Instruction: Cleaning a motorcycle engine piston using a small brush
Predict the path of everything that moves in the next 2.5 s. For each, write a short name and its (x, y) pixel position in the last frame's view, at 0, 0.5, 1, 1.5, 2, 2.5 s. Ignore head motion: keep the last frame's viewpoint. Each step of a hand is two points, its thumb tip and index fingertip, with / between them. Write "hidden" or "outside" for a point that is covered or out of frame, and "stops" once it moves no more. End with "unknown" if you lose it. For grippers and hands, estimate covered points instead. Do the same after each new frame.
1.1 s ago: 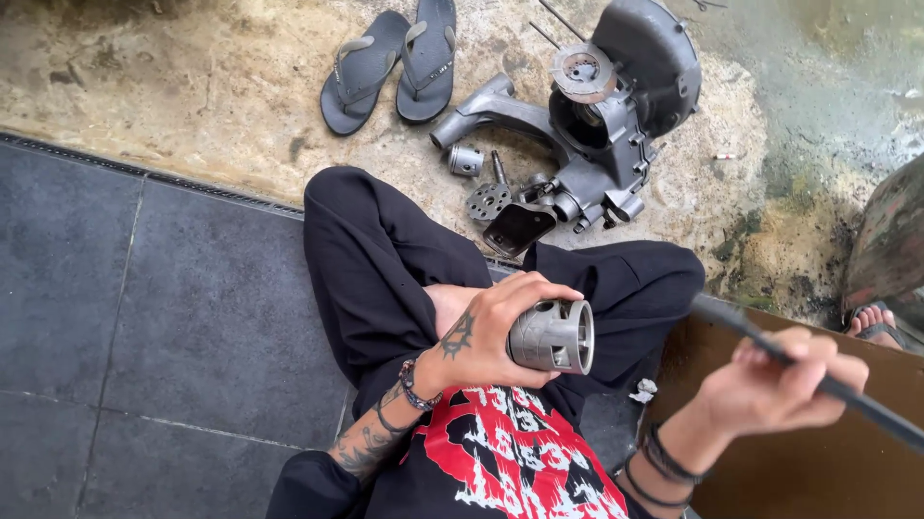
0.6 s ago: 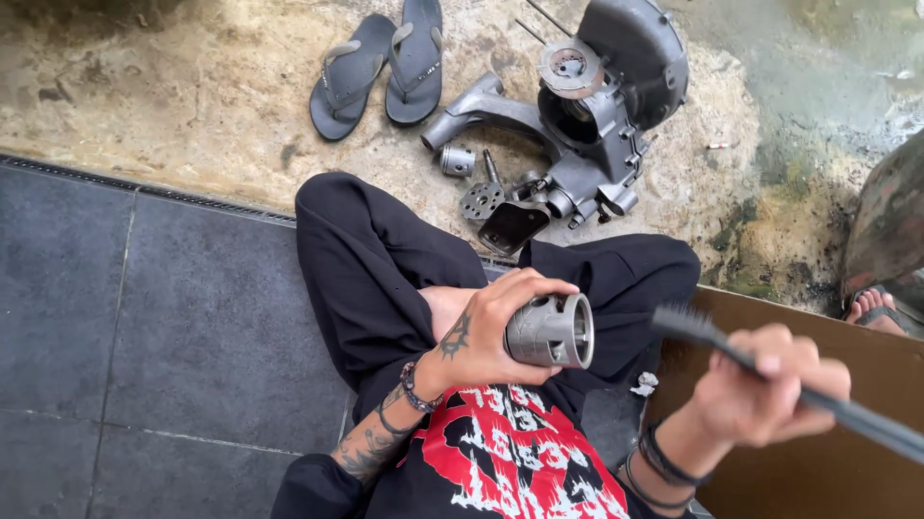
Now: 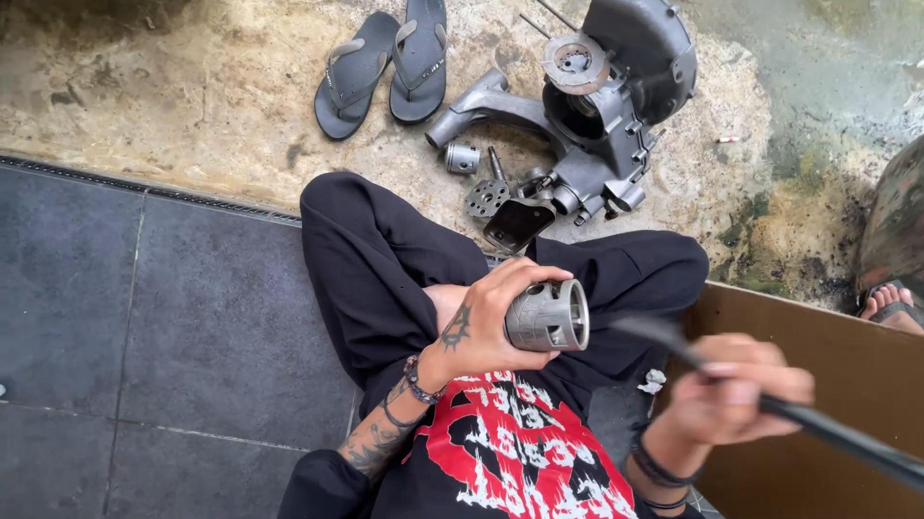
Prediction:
large silver piston: (549, 317) (568, 333) (562, 322) (549, 336) (555, 341) (549, 344)
black long-handled brush: (770, 402) (671, 381) (693, 375) (808, 362) (740, 404) (666, 412)
left hand: (559, 352)/(567, 281) (578, 337)/(590, 295) (567, 356)/(575, 283) (557, 376)/(570, 297) (568, 395)/(587, 304) (545, 372)/(560, 302)
right hand: (748, 381)/(699, 364) (651, 353)/(636, 344) (638, 368)/(635, 349) (806, 372)/(783, 363) (697, 388)/(676, 380) (637, 395)/(618, 383)

